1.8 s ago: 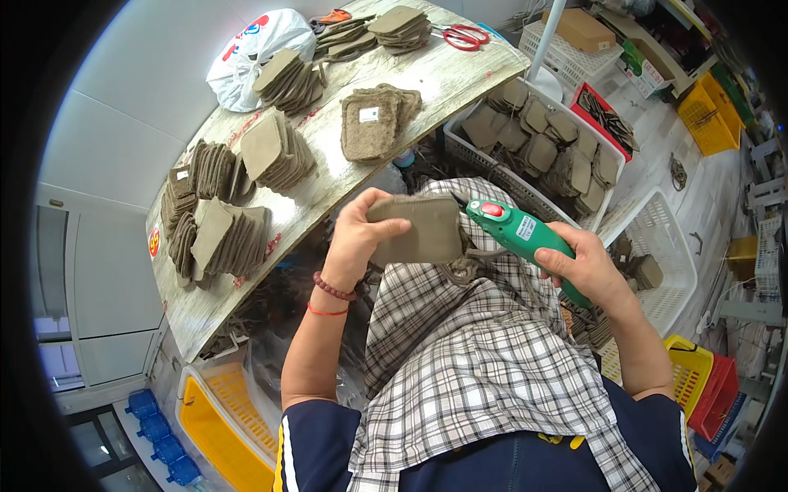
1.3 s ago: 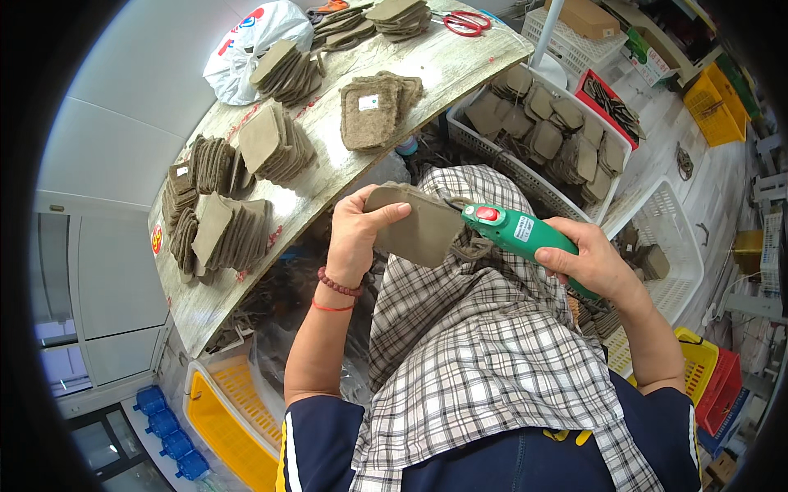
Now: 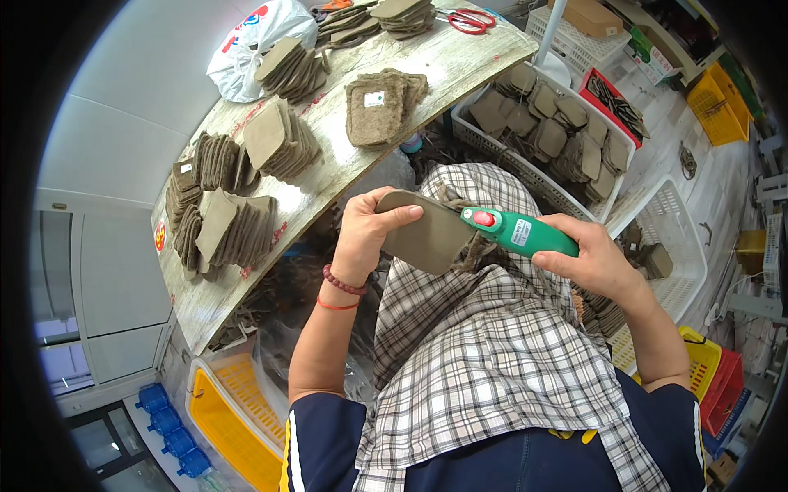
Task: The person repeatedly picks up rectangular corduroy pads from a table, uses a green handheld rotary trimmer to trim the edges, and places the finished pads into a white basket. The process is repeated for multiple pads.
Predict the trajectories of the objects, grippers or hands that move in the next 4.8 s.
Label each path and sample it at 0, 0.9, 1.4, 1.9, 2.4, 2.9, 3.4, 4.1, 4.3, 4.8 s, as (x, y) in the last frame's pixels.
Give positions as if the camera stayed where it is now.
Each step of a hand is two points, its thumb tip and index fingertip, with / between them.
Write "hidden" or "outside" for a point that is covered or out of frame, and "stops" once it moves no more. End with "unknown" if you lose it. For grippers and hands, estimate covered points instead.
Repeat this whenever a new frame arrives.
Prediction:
green handheld trimmer: (521, 234) (547, 200) (551, 203) (526, 187) (537, 184) (553, 169) (574, 181) (554, 204) (551, 194) (549, 215)
olive rectangular fabric pad: (426, 232) (256, 129) (254, 139) stops
olive rectangular fabric pad: (373, 109) (373, 109) (368, 107) (351, 106) (422, 87) (463, 110) (470, 146) (466, 179) (470, 190) (431, 197)
left hand: (418, 211)/(416, 205) (252, 146)/(220, 150) (389, 129)/(361, 109) (359, 123)/(345, 112) (420, 104)/(420, 93) (467, 132)/(460, 115) (467, 164)/(460, 136) (455, 189)/(455, 164) (457, 201)/(458, 173) (416, 173)/(417, 166)
right hand: (537, 261)/(534, 229) (557, 214)/(549, 213) (558, 221)/(552, 216) (530, 213)/(531, 194) (538, 211)/(540, 192) (553, 193)/(554, 176) (583, 202)/(572, 195) (560, 232)/(566, 202) (560, 222)/(557, 207) (565, 238)/(556, 230)

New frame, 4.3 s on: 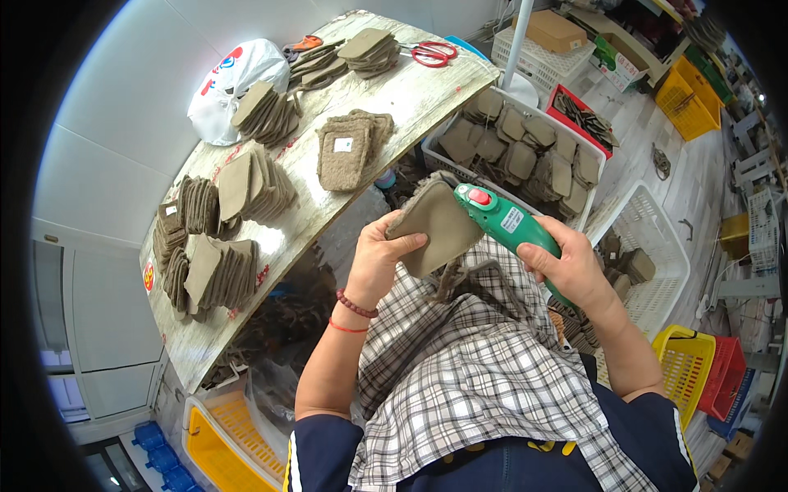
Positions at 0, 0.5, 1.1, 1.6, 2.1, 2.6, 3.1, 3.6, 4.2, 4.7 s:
green handheld trimmer: (511, 223) (511, 242) (498, 252) (476, 251) (483, 261) (504, 230) (512, 234) (488, 223) (513, 215) (522, 205)
olive rectangular fabric pad: (435, 226) (397, 236) (418, 258) (425, 285) (385, 264) (228, 179) stops
olive rectangular fabric pad: (342, 155) (342, 155) (342, 155) (342, 155) (342, 155) (342, 155) (339, 149) (306, 138) (405, 125) (439, 152)
left hand: (424, 237)/(424, 211) (383, 215)/(384, 207) (413, 236)/(412, 226) (434, 263)/(436, 246) (380, 242)/(378, 236) (219, 184)/(201, 186) (358, 172)/(337, 150) (309, 161)/(303, 145) (408, 143)/(398, 130) (444, 173)/(430, 156)
right hand: (520, 249)/(519, 233) (526, 263)/(520, 256) (512, 279)/(511, 251) (492, 274)/(485, 258) (497, 285)/(492, 261) (512, 248)/(510, 241) (519, 254)/(516, 247) (496, 246)/(496, 234) (513, 241)/(518, 223) (523, 231)/(527, 214)

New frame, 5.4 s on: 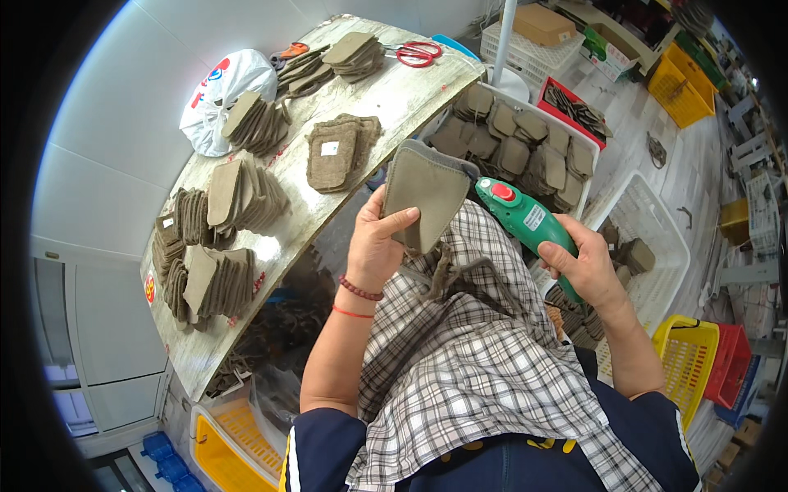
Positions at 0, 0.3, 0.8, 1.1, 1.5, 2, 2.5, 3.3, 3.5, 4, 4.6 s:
green handheld trimmer: (531, 221) (525, 234) (511, 229) (508, 239) (503, 249) (493, 251) (515, 247) (485, 226) (498, 221) (479, 234) (513, 224)
olive rectangular fabric pad: (427, 196) (429, 210) (432, 236) (398, 233) (406, 245) (426, 267) (398, 247) (426, 251) (374, 194) (376, 191) (249, 187)
left hand: (415, 209)/(411, 178) (417, 222)/(416, 191) (421, 245)/(422, 215) (388, 219)/(387, 213) (399, 229)/(398, 220) (426, 255)/(428, 241) (392, 232)/(388, 224) (415, 227)/(413, 220) (385, 203)/(373, 186) (394, 195)/(374, 182) (250, 198)/(240, 186)
right hand: (539, 247)/(537, 226) (534, 262)/(538, 232) (520, 254)/(518, 237) (522, 260)/(516, 247) (518, 273)/(516, 247) (508, 276)/(505, 250) (528, 271)/(527, 247) (500, 248)/(499, 226) (502, 244)/(505, 229) (485, 258)/(492, 240) (517, 241)/(517, 228)

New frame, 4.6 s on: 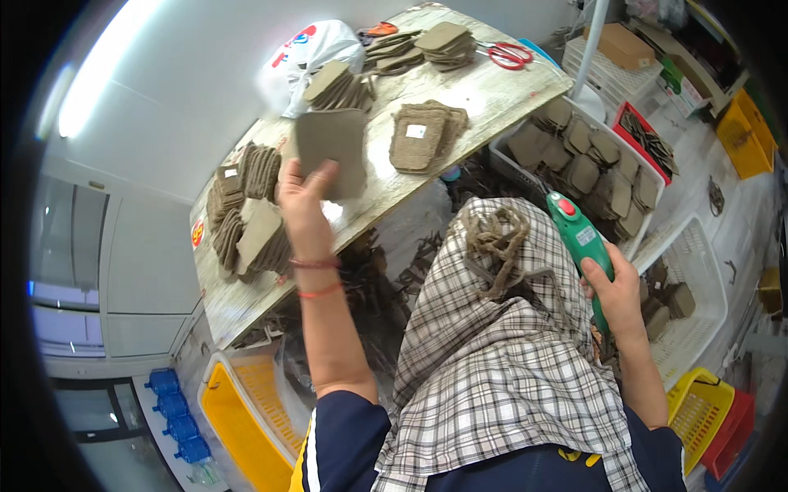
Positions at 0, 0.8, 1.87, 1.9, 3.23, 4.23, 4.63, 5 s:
green handheld trimmer: (584, 241) (573, 246) (568, 224) (569, 225) (606, 228) (587, 253) (574, 269) (561, 270)
olive rectangular fabric pad: (331, 154) (293, 158) stops
olive rectangular fabric pad: (415, 139) (414, 135) (478, 130) (480, 131) (523, 186) (497, 235) (477, 241) (487, 258)
left hand: (332, 164)/(323, 151) (434, 155)/(409, 133) (481, 148)/(471, 137) (484, 149)/(474, 138) (516, 204)/(511, 181) (487, 238)/(489, 214) (468, 220)/(465, 211) (484, 239)/(482, 231)
right hand: (585, 259)/(585, 246) (575, 267)/(579, 252) (567, 249)/(573, 233) (568, 250)/(574, 234) (610, 248)/(604, 240) (592, 274)/(588, 264) (583, 293)/(580, 276) (570, 296)/(570, 276)

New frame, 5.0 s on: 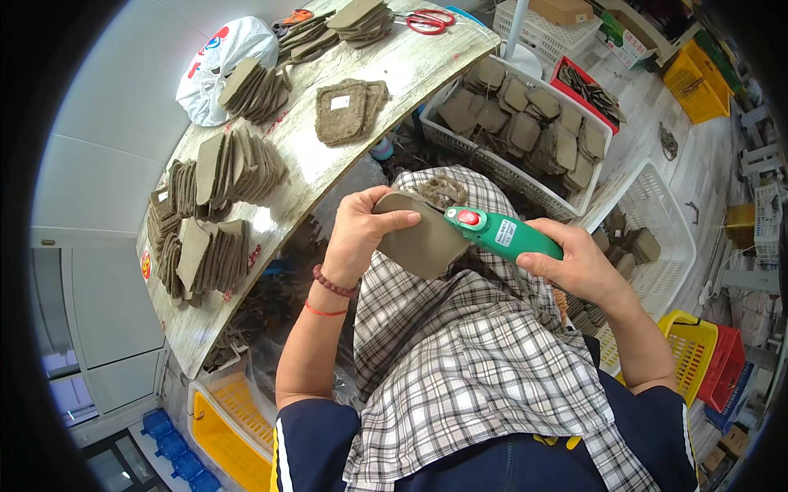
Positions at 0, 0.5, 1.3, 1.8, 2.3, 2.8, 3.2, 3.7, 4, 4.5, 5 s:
green handheld trimmer: (506, 236) (479, 209) (494, 220) (529, 192) (539, 197) (517, 198) (492, 190) (515, 190) (526, 180) (544, 197) (530, 217)
olive rectangular fabric pad: (421, 236) (428, 246) (386, 189) (215, 176) (201, 174) hidden hidden hidden hidden hidden hidden
olive rectangular fabric pad: (340, 112) (340, 112) (340, 112) (340, 112) (340, 112) (325, 89) (357, 114) (408, 106) (439, 129) (443, 162) (441, 189)
left hand: (415, 216)/(412, 207) (421, 222)/(424, 212) (357, 190)/(353, 183) (192, 197)/(188, 193) (250, 132)/(241, 123) (322, 115)/(322, 107) (359, 130)/(351, 119) (406, 127)/(399, 114) (437, 148)/(433, 134) (430, 174)/(426, 152) (428, 197)/(425, 169)
right hand: (520, 263)/(518, 241) (495, 234)/(490, 216) (504, 250)/(505, 228) (536, 209)/(531, 202) (544, 217)/(541, 206) (523, 219)/(523, 208) (495, 215)/(502, 194) (517, 219)/(521, 199) (527, 207)/(531, 189) (552, 222)/(547, 205) (537, 247)/(543, 214)

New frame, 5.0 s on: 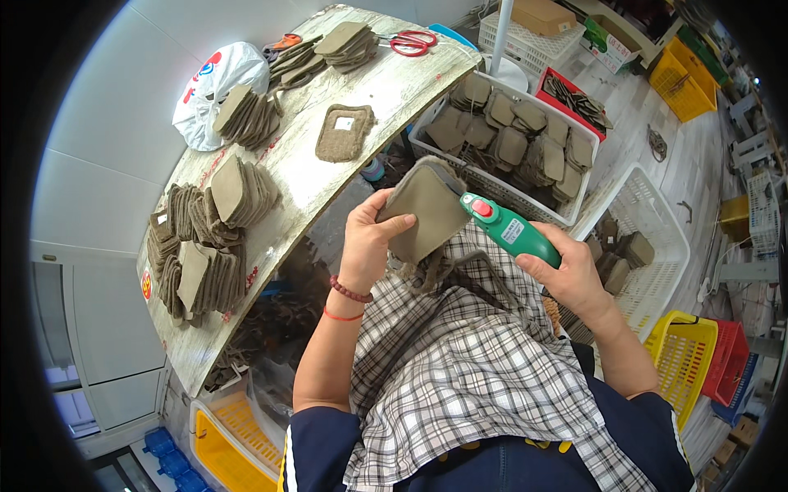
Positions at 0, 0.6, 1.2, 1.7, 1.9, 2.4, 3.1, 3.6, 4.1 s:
green handheld trimmer: (511, 232) (507, 238) (491, 253) (465, 245) (474, 236) (461, 246) (480, 245) (474, 236) (487, 242)
olive rectangular fabric pad: (424, 210) (405, 235) (401, 258) (418, 277) (402, 259) (407, 276) (375, 219) (396, 231) (381, 239)
left hand: (413, 218)/(410, 191) (395, 228)/(387, 207) (399, 240)/(393, 230) (414, 254)/(406, 192) (397, 245)/(391, 197) (405, 254)/(406, 235) (348, 222)/(346, 210) (373, 230)/(365, 219) (366, 229)/(365, 216)
right hand: (519, 261)/(525, 228) (518, 259)/(513, 246) (506, 277)/(503, 255) (482, 266)/(477, 247) (488, 257)/(484, 242) (479, 267)/(473, 241) (489, 269)/(491, 250) (482, 261)/(486, 240) (501, 267)/(500, 242)

